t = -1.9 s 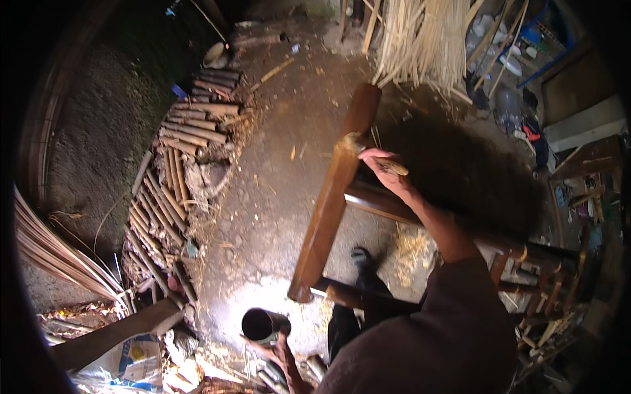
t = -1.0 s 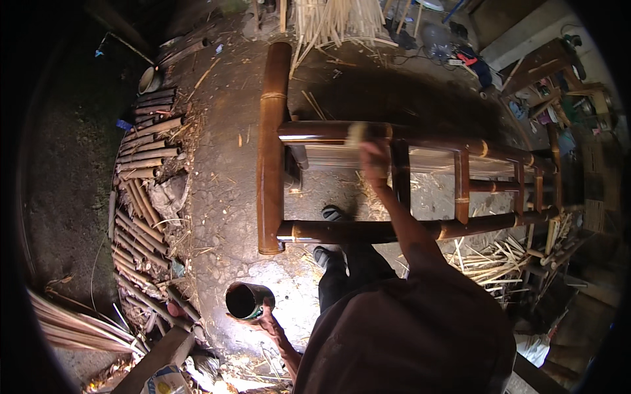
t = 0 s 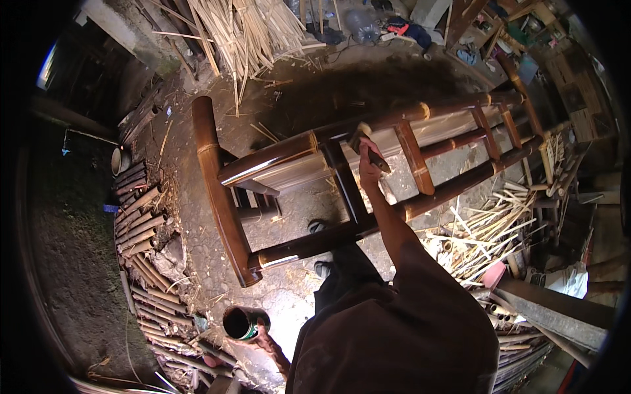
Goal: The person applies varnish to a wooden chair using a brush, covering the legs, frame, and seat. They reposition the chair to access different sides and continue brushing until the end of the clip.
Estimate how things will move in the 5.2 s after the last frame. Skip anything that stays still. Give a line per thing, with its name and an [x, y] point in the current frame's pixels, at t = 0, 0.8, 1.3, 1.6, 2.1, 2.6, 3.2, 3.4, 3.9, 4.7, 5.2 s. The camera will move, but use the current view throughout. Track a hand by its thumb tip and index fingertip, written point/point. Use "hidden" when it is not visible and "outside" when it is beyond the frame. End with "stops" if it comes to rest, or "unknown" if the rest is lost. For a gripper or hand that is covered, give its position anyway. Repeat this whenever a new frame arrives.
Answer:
wooden-handled paintbrush: [368, 148] [347, 192] [355, 194] [330, 195] [239, 279] [217, 210] [232, 216] [227, 219] [228, 196] [222, 256] [208, 219]
green varnish can: hidden hidden hidden hidden [281, 342] [281, 337] [264, 333] [249, 328] [213, 333] [164, 322] [129, 289]
right hand: [384, 146]/[383, 141] [346, 194]/[342, 195] [356, 196]/[355, 196] [314, 200]/[318, 195] [239, 283]/[238, 281] [215, 215]/[214, 215] [236, 222]/[233, 224] [226, 226]/[223, 229] [235, 205]/[231, 203] [221, 267]/[233, 259] [203, 217]/[204, 215]

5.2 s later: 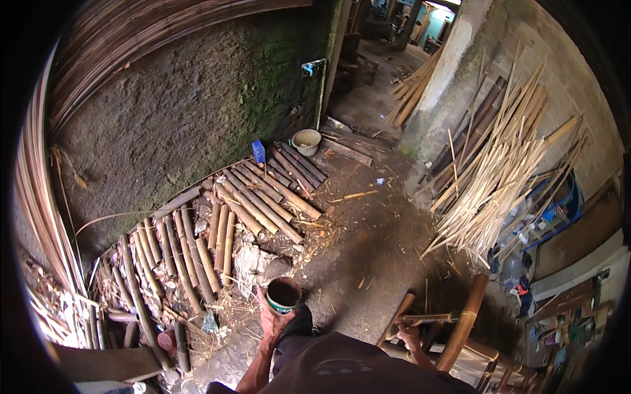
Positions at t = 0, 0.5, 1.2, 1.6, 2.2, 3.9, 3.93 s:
wooden-handled paintbrush: [400, 330] [382, 356] [461, 310] outside outside hidden hidden
green varnish can: [283, 295] [317, 237] [394, 236] [427, 255] stops
left hand: [298, 308]/[259, 285] [321, 257]/[308, 221] [387, 249]/[399, 216] [417, 260]/[436, 236] [422, 254]/[439, 233] [419, 258]/[432, 235] [418, 259]/[432, 236]
right hand: [398, 325]/[398, 323] [388, 353]/[383, 356] [459, 311]/[463, 311] [409, 392]/outside outside [429, 336]/[427, 341] [421, 338]/[419, 344]

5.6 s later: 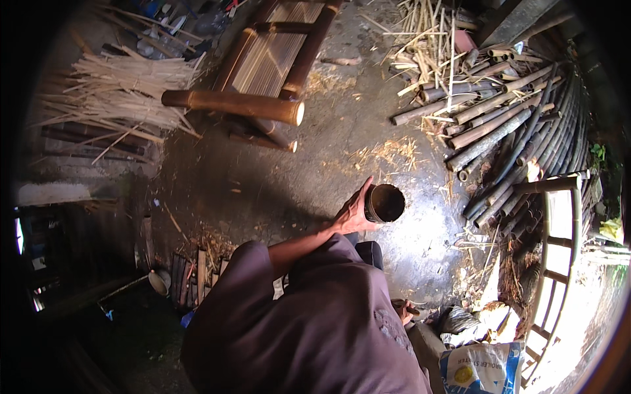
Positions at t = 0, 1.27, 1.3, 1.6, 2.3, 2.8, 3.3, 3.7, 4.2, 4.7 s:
wooden-handled paintbrush: [407, 310] [440, 69] [435, 64] [421, 30] outside outside outside outside outside outside
green varnish can: [384, 204] [405, 29] [403, 25] outside outside outside outside outside outside outside
left hand: [377, 227]/[367, 177] [410, 53]/[383, 26] [407, 47]/[381, 21] [400, 12]/outside outside outside outside outside outside outside
right hand: [403, 300]/[404, 302] [438, 65]/[434, 68] [436, 59]/[432, 63] [425, 25]/[422, 29] outside outside outside outside outside outside

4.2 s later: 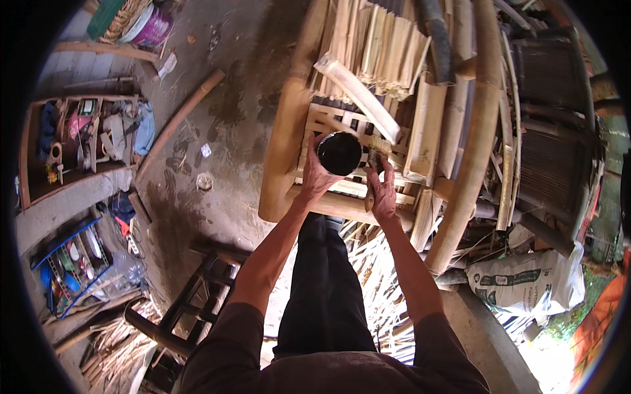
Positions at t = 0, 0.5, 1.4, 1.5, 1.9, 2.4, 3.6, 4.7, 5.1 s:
wooden-handled paintbrush: [376, 169] [387, 187] hidden hidden hidden hidden hidden hidden hidden
long dark bamboo bench chair: [187, 315] [187, 315] [187, 315] [187, 315] [187, 315] [187, 315] [236, 363] [226, 383] outside
left hand: [352, 169]/[317, 133] [348, 179]/[307, 154] [302, 348]/[306, 343] [297, 359]/[302, 349] [284, 390]/[283, 376] outside/[273, 386] outside outside outside
right hand: [372, 179]/[370, 167] [388, 203]/[389, 188] [298, 257]/[294, 254] [297, 284]/[295, 279] [299, 318]/[299, 311] [291, 335]/[287, 329] [259, 338]/[253, 340] [246, 386]/[237, 380] outside/[204, 393]

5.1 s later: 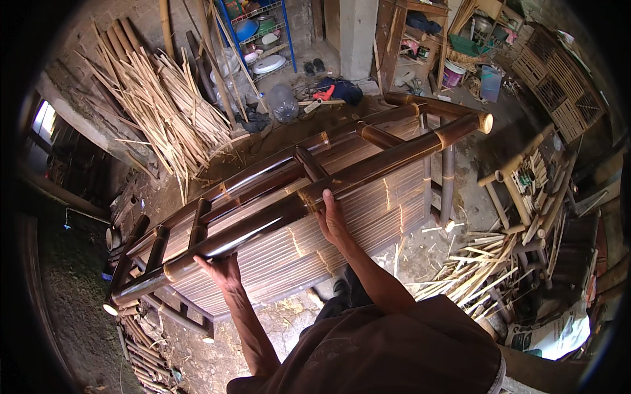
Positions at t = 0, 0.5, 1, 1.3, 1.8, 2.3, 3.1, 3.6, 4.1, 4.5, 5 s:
long dark bamboo bench chair: [301, 217] [292, 209] [279, 208] [272, 208] [260, 209] [255, 209] [250, 213] [294, 179] stops
left hand: [193, 258]/[207, 237] [183, 221]/[196, 202] [184, 195]/[197, 182] [189, 187]/[202, 176] [275, 298]/[277, 296] [304, 349]/[305, 350] [245, 324]/[249, 327] [227, 306]/[231, 310] [275, 298]/[279, 303] [298, 244]/[297, 242] [367, 262]/[359, 258]
right hand: [331, 191]/[324, 185] [276, 176]/[276, 179] [249, 176]/[248, 178] [235, 167]/[235, 166] [233, 143]/[234, 144] [232, 127]/[233, 130] [239, 120]/[240, 122] [235, 137]/[241, 144] [407, 250]/[415, 253] [426, 278]/[424, 280] [446, 315]/[446, 319]

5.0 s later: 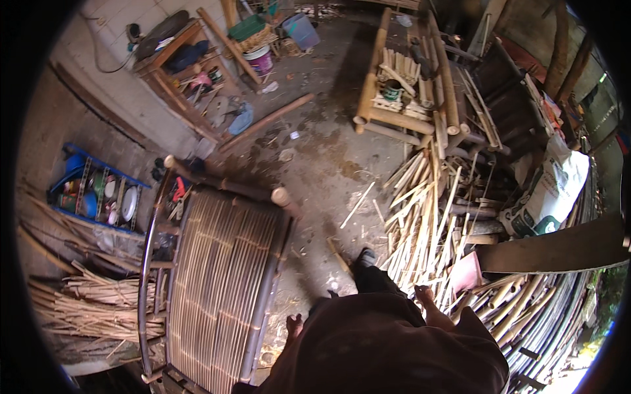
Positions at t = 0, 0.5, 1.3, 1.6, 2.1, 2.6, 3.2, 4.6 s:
wooden-handled paintbrush: hidden hidden [405, 114] [405, 114] [417, 103] [375, 90] [274, 154] [222, 243]
green varnish can: [392, 91] [392, 91] [392, 91] [392, 91] [392, 89] [332, 107] [237, 219] [231, 247]
left hand: [306, 310]/[299, 310] [326, 204]/[311, 204] [375, 120]/[368, 109] [395, 114]/[377, 99] [404, 104]/[384, 91] [349, 114]/[322, 117] [250, 209]/[239, 241] [323, 199]/[333, 209]
right hand: [416, 286]/[421, 287] [399, 194]/[398, 197] [413, 129]/[414, 128] [414, 130]/[405, 124] [417, 111]/[415, 109] [381, 79]/[380, 87] [267, 136]/[271, 150] [223, 246]/[220, 250]

